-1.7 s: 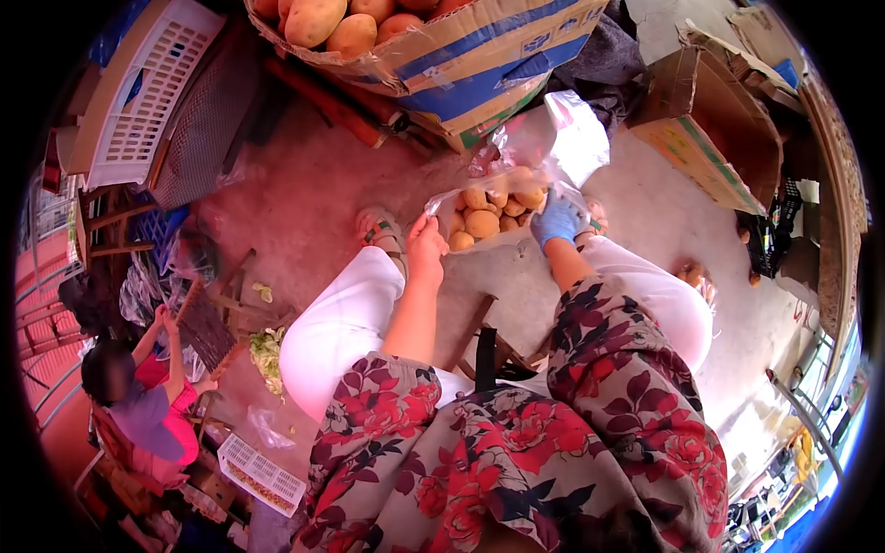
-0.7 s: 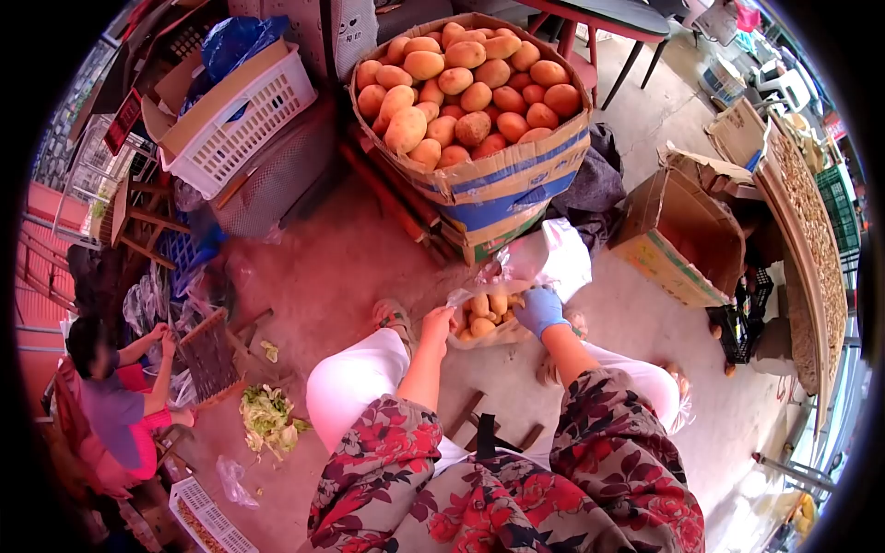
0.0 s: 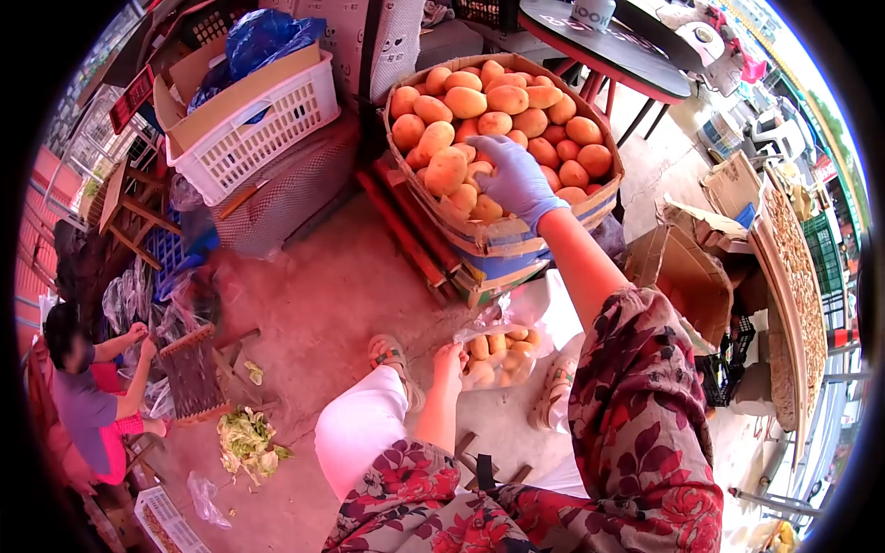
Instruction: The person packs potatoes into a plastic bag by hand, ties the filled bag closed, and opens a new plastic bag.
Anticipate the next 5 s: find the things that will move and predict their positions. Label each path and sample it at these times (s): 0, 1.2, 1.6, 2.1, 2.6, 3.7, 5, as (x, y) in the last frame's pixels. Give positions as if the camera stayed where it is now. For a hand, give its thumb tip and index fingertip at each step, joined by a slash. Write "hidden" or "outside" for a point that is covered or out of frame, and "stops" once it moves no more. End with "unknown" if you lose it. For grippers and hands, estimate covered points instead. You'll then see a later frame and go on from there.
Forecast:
clear plastic bag of potatoes: (498, 355) (495, 351) (502, 355) (501, 354) (499, 344) (505, 345) (500, 336)
left hand: (461, 342)/(460, 347) (466, 345)/(474, 346) (469, 345)/(477, 347) (462, 344)/(469, 345) (460, 336)/(468, 336) (467, 352)/(471, 357) (537, 415)/(531, 385)
right hand: (480, 168)/(468, 144) (514, 336)/(522, 335) (531, 355)/(550, 345) (554, 338)/(546, 341) (542, 328)/(538, 327) (542, 343)/(540, 350) (535, 428)/(538, 385)

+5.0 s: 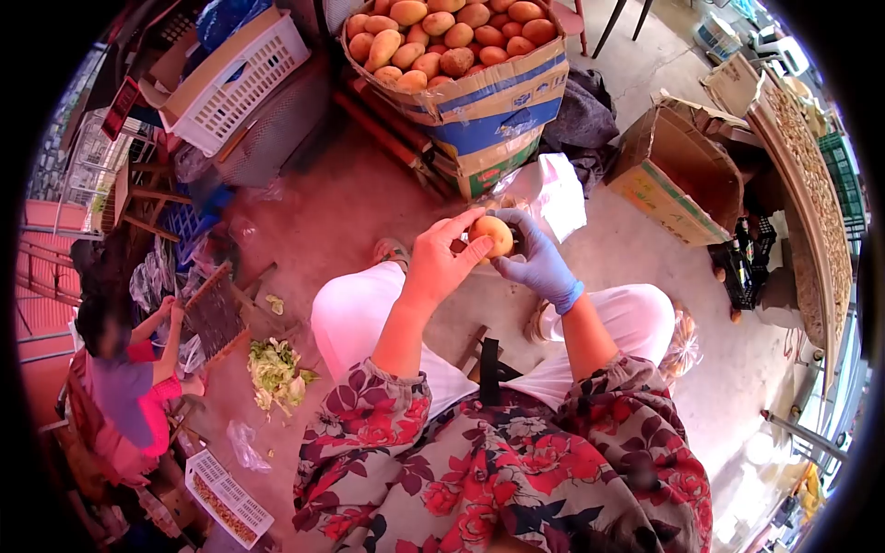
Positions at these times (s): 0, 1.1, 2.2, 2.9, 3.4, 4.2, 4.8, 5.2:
oval yellow potato: (491, 236) (528, 324) (527, 322) (507, 306) (500, 318) stops
left hand: (489, 239)/(481, 212) (512, 335)/(512, 291) (490, 318)/(498, 292) (525, 338)/(495, 281) (507, 339)/(492, 297) (508, 346)/(507, 303) (491, 335)/(510, 309) (494, 337)/(506, 305)
right hand: (495, 261)/(494, 217) (529, 353)/(531, 302) (525, 349)/(529, 303) (539, 328)/(518, 284) (521, 326)/(505, 291) (537, 313)/(517, 296) (521, 335)/(499, 295) (526, 315)/(505, 295)

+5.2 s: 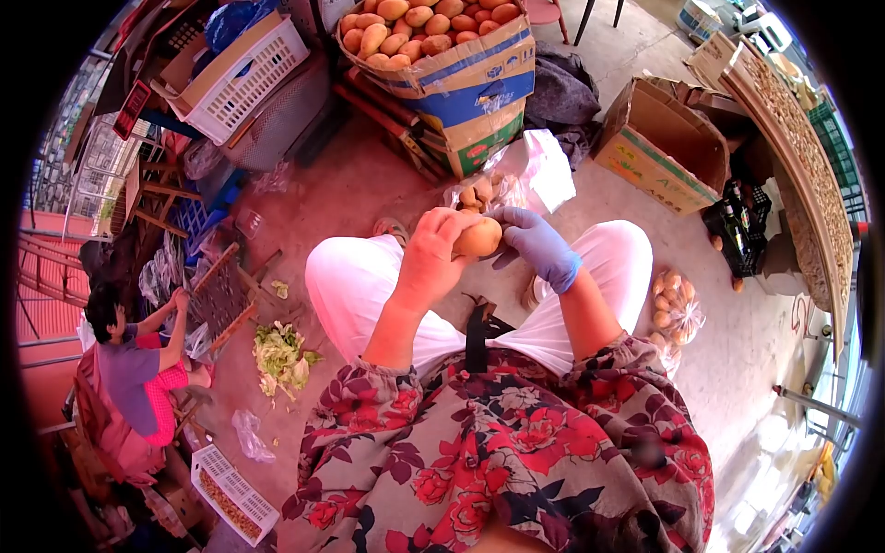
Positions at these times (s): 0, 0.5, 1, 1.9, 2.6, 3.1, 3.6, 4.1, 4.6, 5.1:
clear plastic bag of potatoes: (485, 191) (485, 191) (485, 191) (471, 154) (468, 136) (462, 144) (445, 131) (449, 134) (461, 161) (469, 160)
oval yellow potato: (477, 238) (472, 228) (493, 215) (473, 215) hidden hidden hidden hidden hidden hidden
left hand: (472, 256)/(477, 217) (455, 226)/(468, 203) (435, 221)/(440, 219) (454, 201)/(453, 204) (439, 179)/(446, 183) (429, 176)/(437, 186) (427, 177)/(435, 186) (442, 178)/(448, 186) (440, 174)/(446, 183) (447, 183)/(448, 187)
right hand: (501, 234)/(481, 220) (504, 207)/(487, 195) (511, 205)/(493, 196) (475, 203)/(478, 211) (542, 186)/(547, 189) (461, 194)/(468, 193) (469, 208)/(470, 196) (483, 221)/(489, 202) (493, 205)/(495, 195) (519, 164)/(511, 164)

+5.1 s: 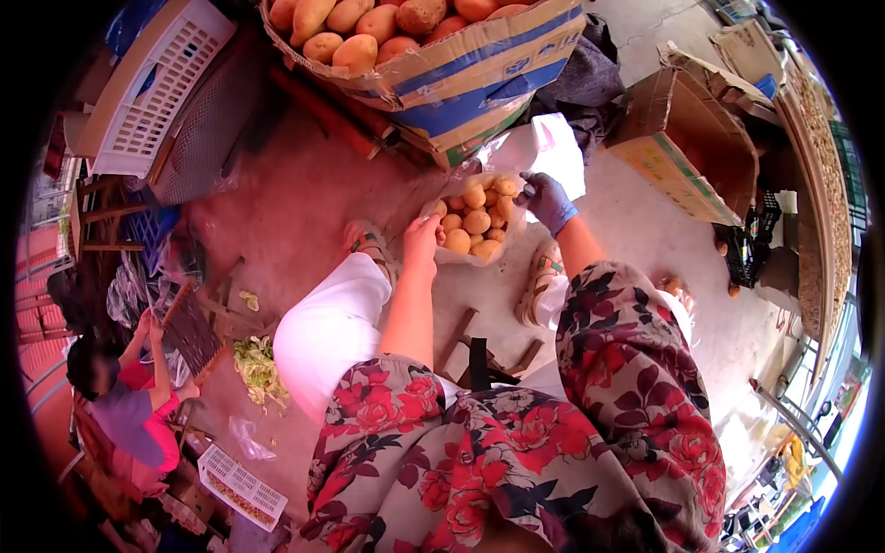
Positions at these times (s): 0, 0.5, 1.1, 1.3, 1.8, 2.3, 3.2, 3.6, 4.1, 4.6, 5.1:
clear plastic bag of potatoes: (474, 218) (559, 219) (612, 240) (611, 238) (605, 236) (592, 236) (596, 237) (593, 240) (597, 245) (597, 235) (597, 235)
left hand: (435, 213)/(437, 218) (536, 221)/(539, 218) (640, 214)/(643, 216) (637, 210)/(643, 211) (647, 260)/(633, 258) (610, 211)/(610, 218) (618, 226)/(616, 234) (620, 219)/(618, 226) (621, 207)/(618, 207) (611, 221)/(607, 201) (489, 85)/(470, 53)
right hand: (530, 178)/(519, 177) (670, 234)/(657, 237) (685, 281)/(686, 268) (684, 273)/(682, 257) (636, 254)/(630, 250) (643, 259)/(637, 266) (629, 231)/(619, 241) (654, 257)/(652, 253) (680, 267)/(672, 267) (700, 260)/(718, 262) (603, 12)/outside

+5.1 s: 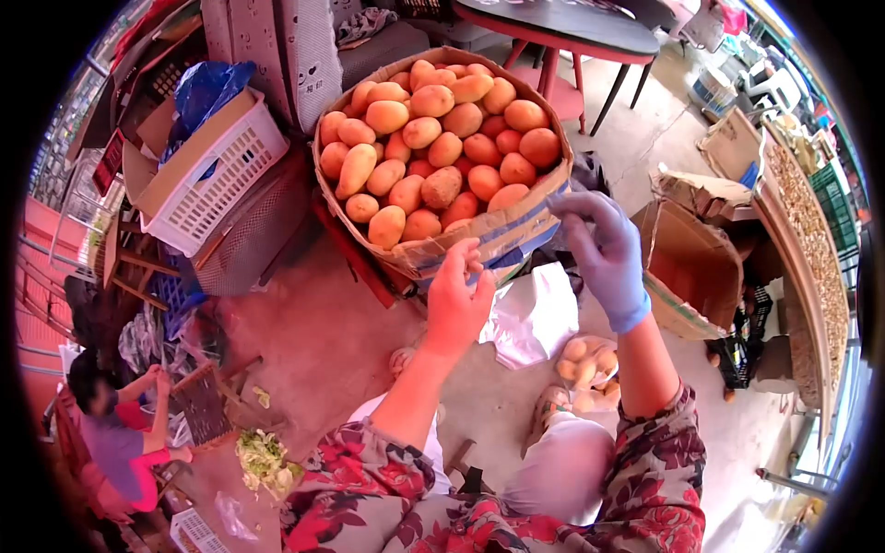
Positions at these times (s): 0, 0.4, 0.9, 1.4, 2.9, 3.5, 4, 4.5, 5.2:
plump round potato: (539, 147) (535, 137) (535, 147) (485, 125) (566, 281) (620, 345) (622, 340) (610, 316) (613, 320)
oblong yellow potato: (507, 199) (507, 199) (507, 199) (507, 199) (535, 213) (590, 309) (564, 350) (566, 344) (576, 343)
left hand: (488, 275)/(476, 246) (485, 266)/(483, 253) (496, 268)/(497, 255) (499, 265)/(500, 256) (524, 287)/(514, 263) (621, 365)/(604, 297) (587, 318)/(591, 332) (595, 310)/(597, 324) (611, 318)/(608, 316)
right hand: (571, 221)/(563, 206) (496, 169)/(504, 159) (476, 196)/(500, 174) (496, 144)/(493, 144) (564, 212)/(524, 233) (625, 311)/(593, 315) (631, 321)/(615, 313) (622, 326)/(615, 311) (618, 330)/(612, 322)

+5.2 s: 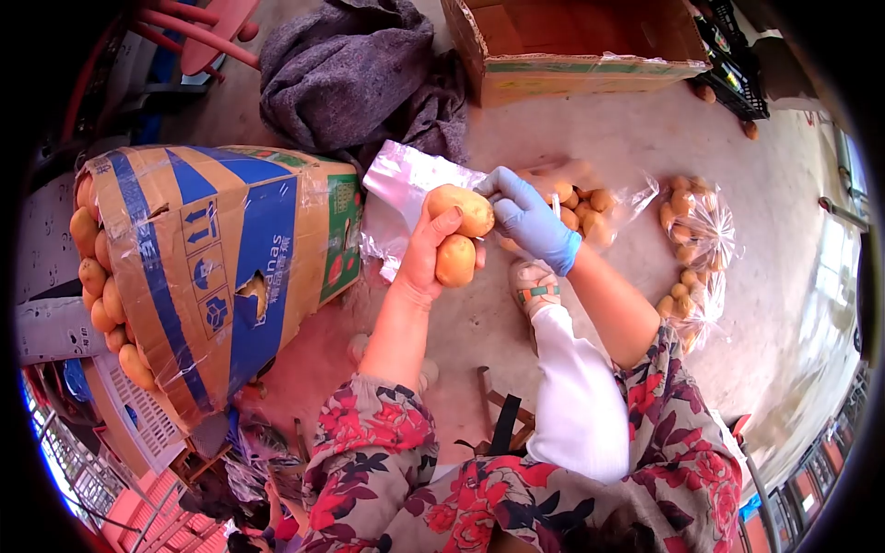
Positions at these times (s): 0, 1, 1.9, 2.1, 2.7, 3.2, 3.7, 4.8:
clear plastic bag of potatoes: (574, 210) (574, 210) (574, 210) (574, 210) (574, 210) (574, 210) (574, 210) (543, 216)
plump round potato: (460, 212) (468, 200) (470, 204) (465, 211) (453, 209) (461, 219) (472, 211) (605, 177)
oblong yellow potato: (455, 260) (458, 251) (460, 253) (456, 258) (447, 260) (452, 266) (463, 257) (627, 219)
left hand: (454, 212)/(462, 195) (448, 198)/(483, 193) (465, 205)/(479, 192) (460, 213)/(474, 195) (418, 209)/(467, 199) (428, 217)/(475, 216) (448, 204)/(483, 208) (551, 236)/(511, 198)
right hand: (495, 204)/(478, 196) (498, 213)/(486, 193) (506, 210)/(489, 199) (490, 213)/(478, 203) (485, 207)/(467, 182) (489, 221)/(476, 200) (497, 203)/(482, 183) (643, 187)/(595, 174)

